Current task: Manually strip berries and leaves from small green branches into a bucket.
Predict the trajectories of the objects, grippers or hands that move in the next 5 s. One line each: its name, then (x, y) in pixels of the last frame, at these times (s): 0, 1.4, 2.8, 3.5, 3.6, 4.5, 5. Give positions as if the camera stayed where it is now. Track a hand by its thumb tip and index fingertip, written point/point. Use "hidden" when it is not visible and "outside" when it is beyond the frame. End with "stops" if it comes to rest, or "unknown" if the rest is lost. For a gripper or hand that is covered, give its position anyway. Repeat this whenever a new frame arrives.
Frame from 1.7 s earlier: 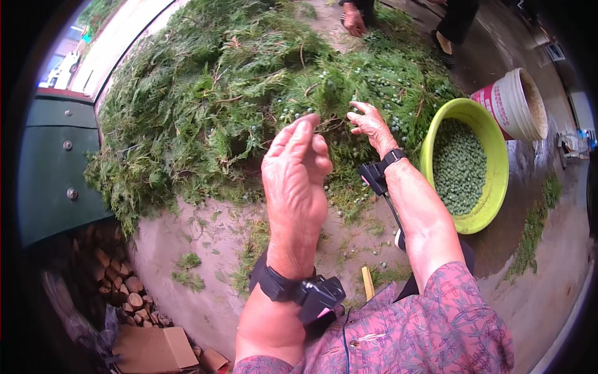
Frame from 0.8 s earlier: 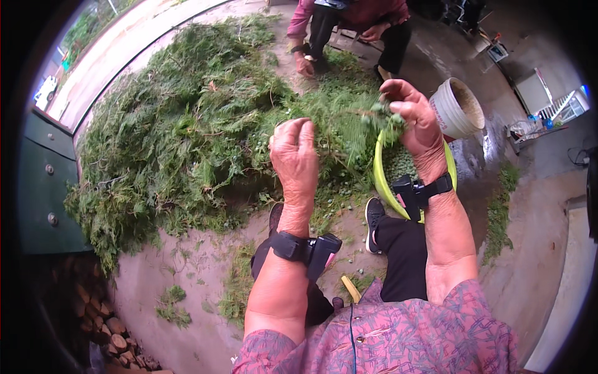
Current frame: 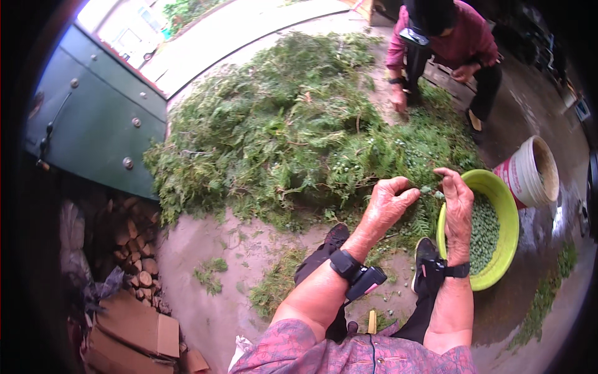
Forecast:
small cypress sprig with berries: (422, 198) (422, 189) (407, 170) (410, 180) (411, 182) (406, 175) (410, 177)
left hand: (416, 193)/(412, 196) (423, 194)/(417, 191) (412, 181)/(411, 175) (409, 176)/(406, 174) (409, 177)/(406, 175) (411, 183)/(412, 181) (417, 184)/(418, 180)
right hand: (446, 175)/(437, 174) (436, 176)/(440, 173) (428, 174)/(425, 164) (438, 171)/(433, 165) (432, 171)/(426, 165) (419, 178)/(418, 170) (441, 168)/(433, 171)

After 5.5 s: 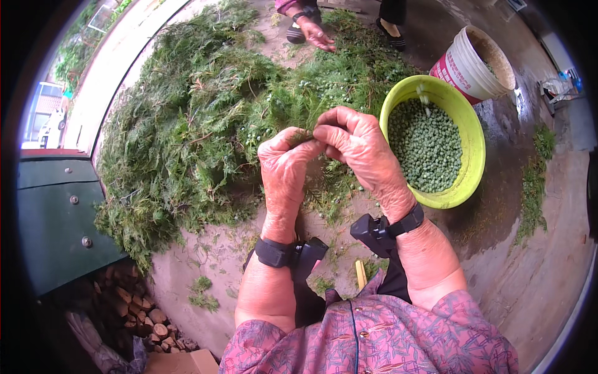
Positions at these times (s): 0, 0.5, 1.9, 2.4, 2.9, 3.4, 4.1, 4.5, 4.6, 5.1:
small cypress sprig with berries: (304, 136) (266, 137) (285, 121) (313, 131) (281, 128) (260, 148) (275, 145) (284, 144) (289, 144) (292, 142)
handful of blue-green berries: (353, 120) (362, 109) (324, 130) (341, 129) (360, 128) (359, 136) (364, 160) (385, 159) (397, 153) hidden
left hand: (318, 139)/(318, 139) (251, 123)/(249, 129) (285, 127)/(292, 130) (328, 140)/(324, 145) (262, 121)/(276, 126) (221, 126)/(246, 132) (248, 122)/(260, 131) (264, 120)/(269, 130) (267, 120)/(271, 129) (262, 118)/(278, 127)
right hand: (316, 132)/(317, 128) (372, 90)/(360, 92) (307, 154)/(310, 142) (321, 132)/(324, 122) (362, 99)/(355, 108) (372, 109)/(356, 119) (371, 139)/(360, 143) (394, 138)/(383, 141) (407, 134)/(396, 136) (460, 106)/(442, 96)

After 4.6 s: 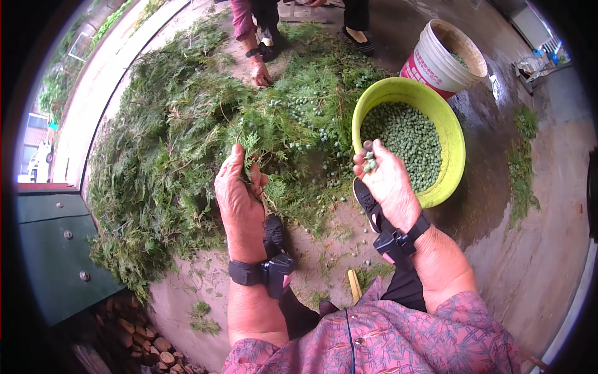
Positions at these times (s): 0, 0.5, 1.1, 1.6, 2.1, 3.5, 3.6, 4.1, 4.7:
small cypress sprig with berries: (259, 168) (261, 166) (241, 187) (276, 174) hidden hidden hidden hidden hidden
large forked cypress branch with berries: hidden hidden hidden hidden hidden (204, 200) (206, 199) (211, 175) (251, 170)
left hand: (235, 148)/(241, 156) (229, 147)/(246, 154) (198, 157)/(222, 164) (246, 149)/(253, 145) (323, 205)/(321, 196) (218, 195)/(235, 196) (225, 194)/(240, 194) (195, 182)/(191, 170) (264, 163)/(268, 156)
right hand: (378, 141)/(366, 145) (426, 105)/(407, 97) (296, 203)/(294, 179) (293, 209)/(295, 202) (334, 182)/(336, 180) (219, 195)/(220, 191) (227, 193)/(224, 190) (253, 168)/(242, 170) (295, 175)/(286, 179)

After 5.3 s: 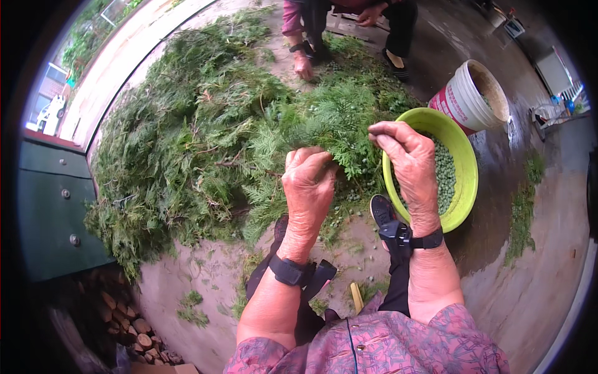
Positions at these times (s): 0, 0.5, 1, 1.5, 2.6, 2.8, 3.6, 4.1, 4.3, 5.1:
large forked cypress branch with berries: (313, 145) (306, 154) (333, 162) (332, 149) (304, 152) (314, 130) (347, 138) (338, 145) (346, 151) (318, 161)
left hand: (330, 165)/(329, 156) (359, 197)/(361, 196) (362, 218)/(360, 220) (366, 218)/(366, 214) (294, 163)/(288, 147) (302, 159)/(280, 140) (305, 169)/(287, 148) (296, 177)/(285, 157) (312, 161)/(288, 141) (330, 167)/(328, 154)
right hand: (377, 140)/(371, 133) (361, 146)/(372, 119) (363, 138)/(371, 124) (383, 125)/(382, 124) (371, 186)/(356, 176) (361, 159)/(359, 139) (420, 119)/(414, 114) (401, 128)/(403, 113) (377, 141)/(381, 122) (352, 159)/(350, 135)

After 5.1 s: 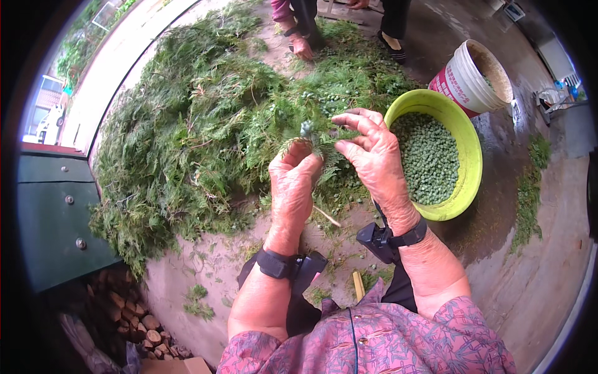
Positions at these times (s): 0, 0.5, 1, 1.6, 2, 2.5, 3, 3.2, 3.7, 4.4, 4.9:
large forked cypress branch with berries: (304, 150) (305, 159) (304, 152) (314, 159) (315, 162) (316, 164) (315, 162) (316, 160) (308, 156) (299, 155) (297, 177)
tuft of cypress leaves: hidden hidden hidden hidden hidden hidden hidden hidden hidden (277, 158) (263, 162)
left hand: (318, 155)/(315, 141) (317, 151)/(309, 137) (310, 148)/(302, 136) (330, 158)/(330, 154) (331, 165)/(329, 158) (334, 165)/(332, 159) (325, 158)/(323, 151) (324, 158)/(323, 151) (324, 158)/(322, 152) (277, 136)/(280, 136) (248, 130)/(263, 126)
right hand: (339, 146)/(336, 120) (337, 154)/(322, 136) (340, 150)/(337, 146) (338, 138)/(339, 131) (363, 120)/(362, 113) (336, 147)/(341, 141) (342, 137)/(332, 138) (340, 140)/(332, 137) (349, 140)/(340, 133) (377, 113)/(371, 113) (325, 183)/(329, 181)

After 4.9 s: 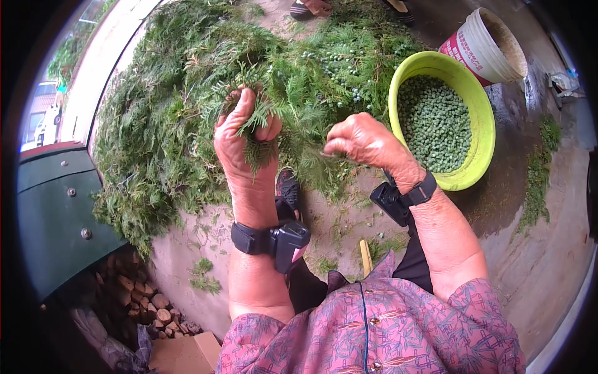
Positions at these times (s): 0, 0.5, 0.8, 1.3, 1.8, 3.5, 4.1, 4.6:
large forked cypress branch with berries: (294, 140) (292, 136) (297, 124) (311, 135) (302, 103) (292, 99) (297, 114) (279, 109)
tuft of cypress leaves: (254, 126) (261, 127) (254, 130) (252, 152) hidden hidden hidden hidden
left hand: (235, 91)/(252, 86) (232, 95)/(250, 85) (220, 100)/(241, 92) (203, 117)/(260, 120) (200, 107)/(184, 100) (287, 112)/(292, 101) (278, 99)/(285, 95) (264, 98)/(271, 101)
right hand: (328, 147)/(332, 145) (308, 176)/(331, 174) (327, 133)/(321, 166) (332, 131)/(321, 153) (342, 122)/(348, 136) (313, 148)/(319, 153) (306, 156)/(307, 162) (338, 112)/(337, 120)

